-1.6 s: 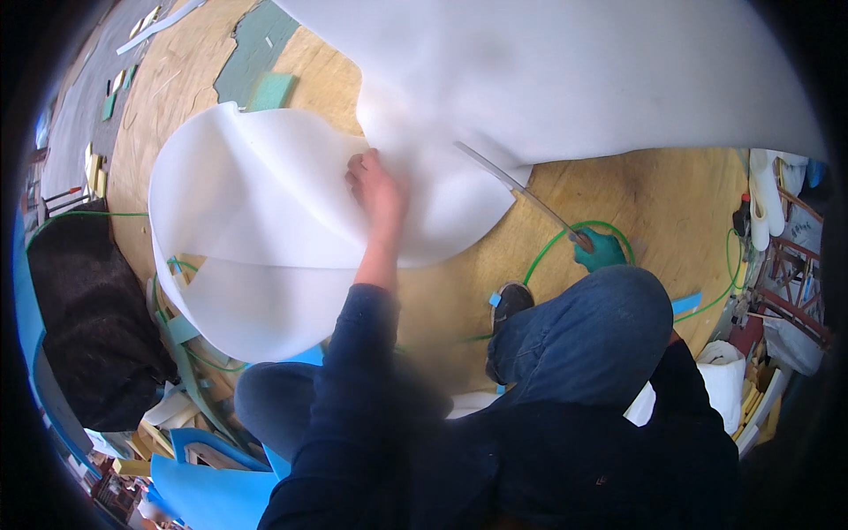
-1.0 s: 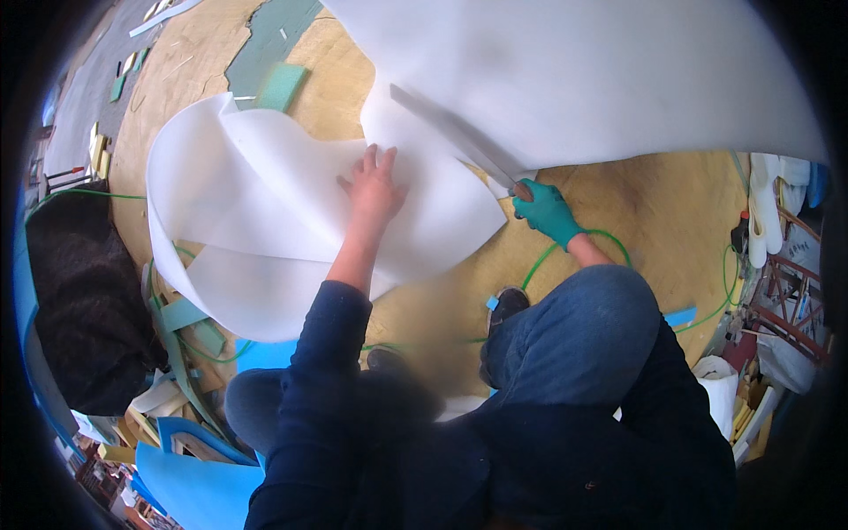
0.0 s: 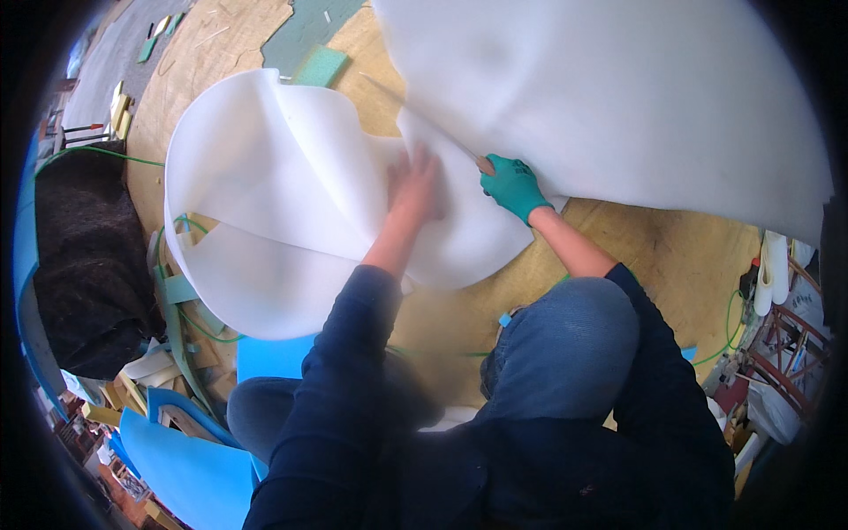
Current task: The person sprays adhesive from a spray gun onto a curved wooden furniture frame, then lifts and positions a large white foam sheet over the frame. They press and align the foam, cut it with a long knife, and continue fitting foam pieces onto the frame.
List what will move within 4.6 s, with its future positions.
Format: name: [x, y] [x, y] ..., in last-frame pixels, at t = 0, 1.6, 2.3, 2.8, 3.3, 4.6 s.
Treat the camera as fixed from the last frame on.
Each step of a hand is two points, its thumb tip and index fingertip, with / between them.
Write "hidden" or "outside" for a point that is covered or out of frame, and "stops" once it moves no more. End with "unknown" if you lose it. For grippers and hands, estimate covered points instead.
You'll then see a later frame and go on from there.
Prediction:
right hand: [486, 175]/[490, 175] [411, 508]/[437, 479] unknown

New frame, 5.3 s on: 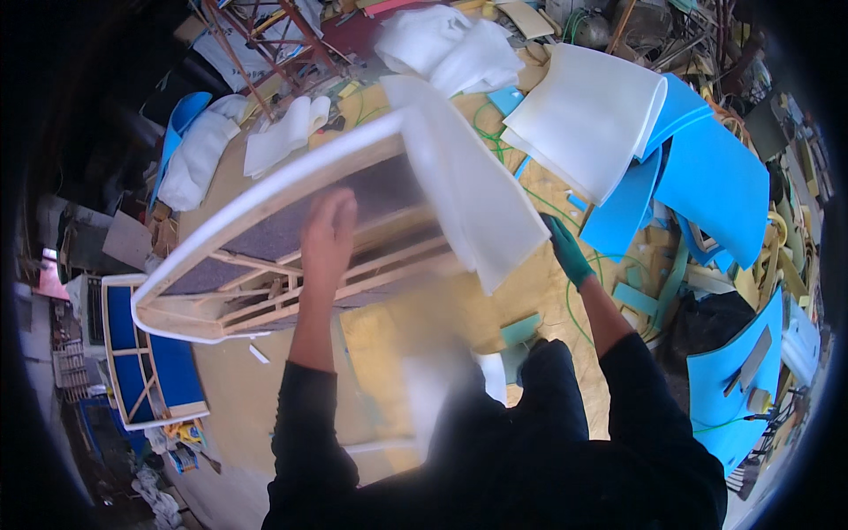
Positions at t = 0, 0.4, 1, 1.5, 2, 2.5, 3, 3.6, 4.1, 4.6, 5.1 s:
large white foam sheet: [470, 185] [464, 171] [422, 171] [409, 177] [446, 197] [442, 206] [435, 227] [426, 237] [429, 231] [422, 212] [430, 210]
left hand: [352, 207]/[350, 197] [386, 104]/[383, 95] [400, 104]/[408, 100] [457, 79]/[473, 65] [468, 139]/[450, 120] [471, 206]/[463, 195] [478, 246]/[477, 238] [468, 258]/[476, 255] [449, 258]/[463, 257] [432, 256]/[439, 252] [446, 242]/[460, 240]
right hand: [549, 230]/[540, 216] [457, 166]/[444, 152] [441, 122]/[442, 111] [466, 110]/[462, 99] [540, 322]/[533, 313] [483, 343]/[479, 333] [495, 354]/[485, 348] [491, 347]/[484, 341] [491, 347]/[487, 341] [475, 347]/[469, 339] [461, 343]/[456, 337]

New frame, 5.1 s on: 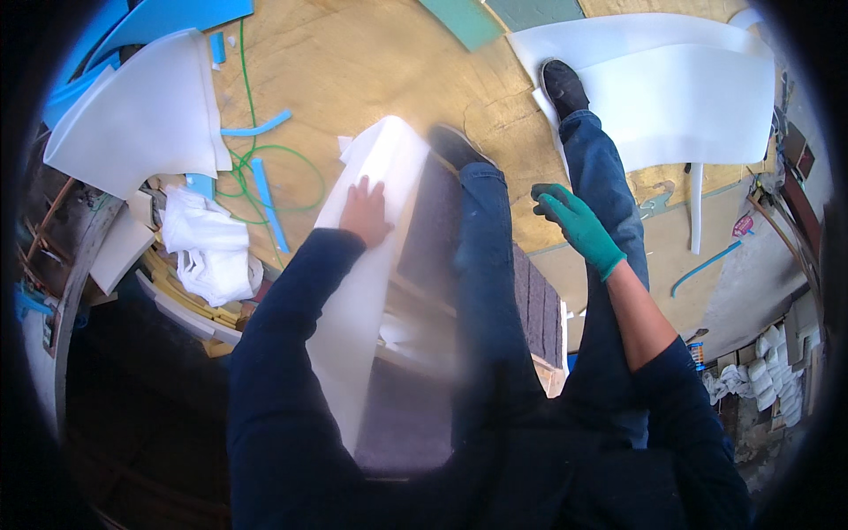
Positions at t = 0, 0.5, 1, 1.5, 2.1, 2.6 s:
large white foam sheet: [355, 305] [307, 345] [350, 406] [353, 336] [234, 453] [250, 478]
left hand: [390, 226]/[379, 196] [414, 271]/[395, 253] [423, 232]/[407, 226] [422, 302]/[405, 291] [415, 314]/[403, 307] [393, 310]/[385, 303]
right hand: [546, 200]/[536, 194] [524, 256]/[513, 228] [516, 489]/[484, 487] [566, 427]/[547, 420] [433, 340]/[416, 308] [405, 404]/[394, 374]

